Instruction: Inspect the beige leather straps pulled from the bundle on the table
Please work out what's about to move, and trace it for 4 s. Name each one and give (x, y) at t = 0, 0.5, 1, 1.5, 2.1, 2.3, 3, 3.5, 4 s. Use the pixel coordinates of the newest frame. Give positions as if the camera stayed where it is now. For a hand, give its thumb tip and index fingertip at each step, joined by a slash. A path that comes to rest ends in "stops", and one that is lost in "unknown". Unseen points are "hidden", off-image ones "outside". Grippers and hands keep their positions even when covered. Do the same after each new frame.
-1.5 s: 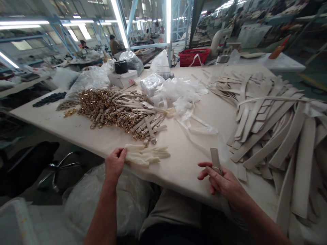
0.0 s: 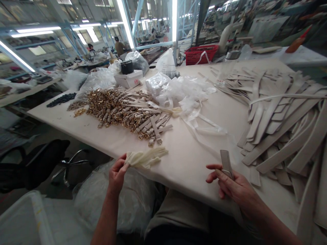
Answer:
cream latex glove: (145, 158) (117, 161) (120, 162) (157, 142) (187, 149) (191, 150) (185, 155) (190, 176) (200, 172)
beige leather strap: (228, 175) (228, 174) (229, 172) (206, 167) (210, 172) (211, 172) (210, 178) (221, 178) (221, 175)
left hand: (128, 163)/(129, 167) (98, 162)/(112, 152) (101, 151)/(109, 140) (146, 136)/(146, 136) (175, 138)/(172, 139) (182, 150)/(182, 159) (180, 148)/(178, 150) (193, 165)/(193, 168) (181, 156)/(181, 162)
right hand: (214, 168)/(206, 167) (214, 169)/(207, 166) (215, 169)/(208, 166) (191, 167)/(185, 163) (195, 152)/(195, 156) (196, 153)/(196, 157) (194, 167)/(189, 168) (200, 166)/(192, 153) (199, 155)/(201, 157)

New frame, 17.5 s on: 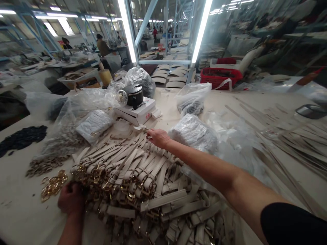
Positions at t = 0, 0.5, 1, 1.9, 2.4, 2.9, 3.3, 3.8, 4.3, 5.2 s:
thread snips: (149, 136) outside outside outside outside outside outside outside outside outside
right hand: (149, 139)/(149, 137) outside outside outside outside outside outside outside unknown

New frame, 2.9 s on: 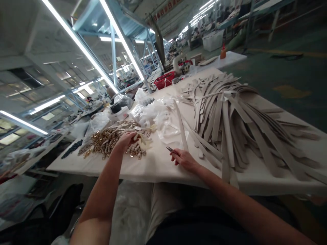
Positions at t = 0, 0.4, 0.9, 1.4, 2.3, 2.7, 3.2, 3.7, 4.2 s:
cream latex glove: (143, 141) (152, 136) (155, 162) (152, 157) (145, 162) (146, 167) (141, 174) (149, 172) (152, 170)
thread snips: (172, 151) (175, 149) (174, 147) (167, 145) (148, 147) (134, 147) (128, 152) (146, 154) (153, 180)
left hand: (139, 132)/(138, 135) (144, 143)/(145, 146) (146, 169)/(142, 165) (145, 156)/(148, 158) (137, 159)/(144, 158) (145, 175)/(150, 173) (144, 180)/(151, 173) (149, 178)/(156, 180) (151, 182)/(154, 184)
right hand: (171, 155)/(171, 157) (173, 152)/(172, 154) (174, 150)/(174, 152) (169, 148)/(169, 151) (148, 150)/(150, 152) (137, 151)/(138, 154) (133, 154)/(134, 157) (151, 157)/(151, 160) (159, 181)/(162, 191)

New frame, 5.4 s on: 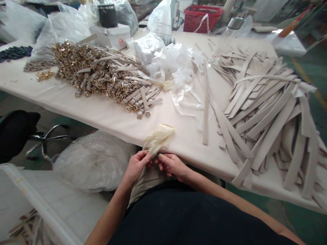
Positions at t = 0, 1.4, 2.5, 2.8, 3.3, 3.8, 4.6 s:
thread snips: (157, 157) (154, 156) (152, 157) (151, 156) (160, 142) (163, 138) (174, 126)
left hand: (153, 155)/(152, 158) (149, 155)/(147, 151) (149, 159)/(148, 151) (149, 159)/(148, 151) (148, 154)/(146, 150) (150, 117)/(147, 112) (156, 140)/(158, 136)
right hand: (157, 154)/(156, 163) (154, 152)/(154, 165) (150, 151)/(151, 164) (149, 151)/(151, 162) (158, 147)/(158, 142) (165, 140)/(164, 139) (168, 131)/(168, 133)

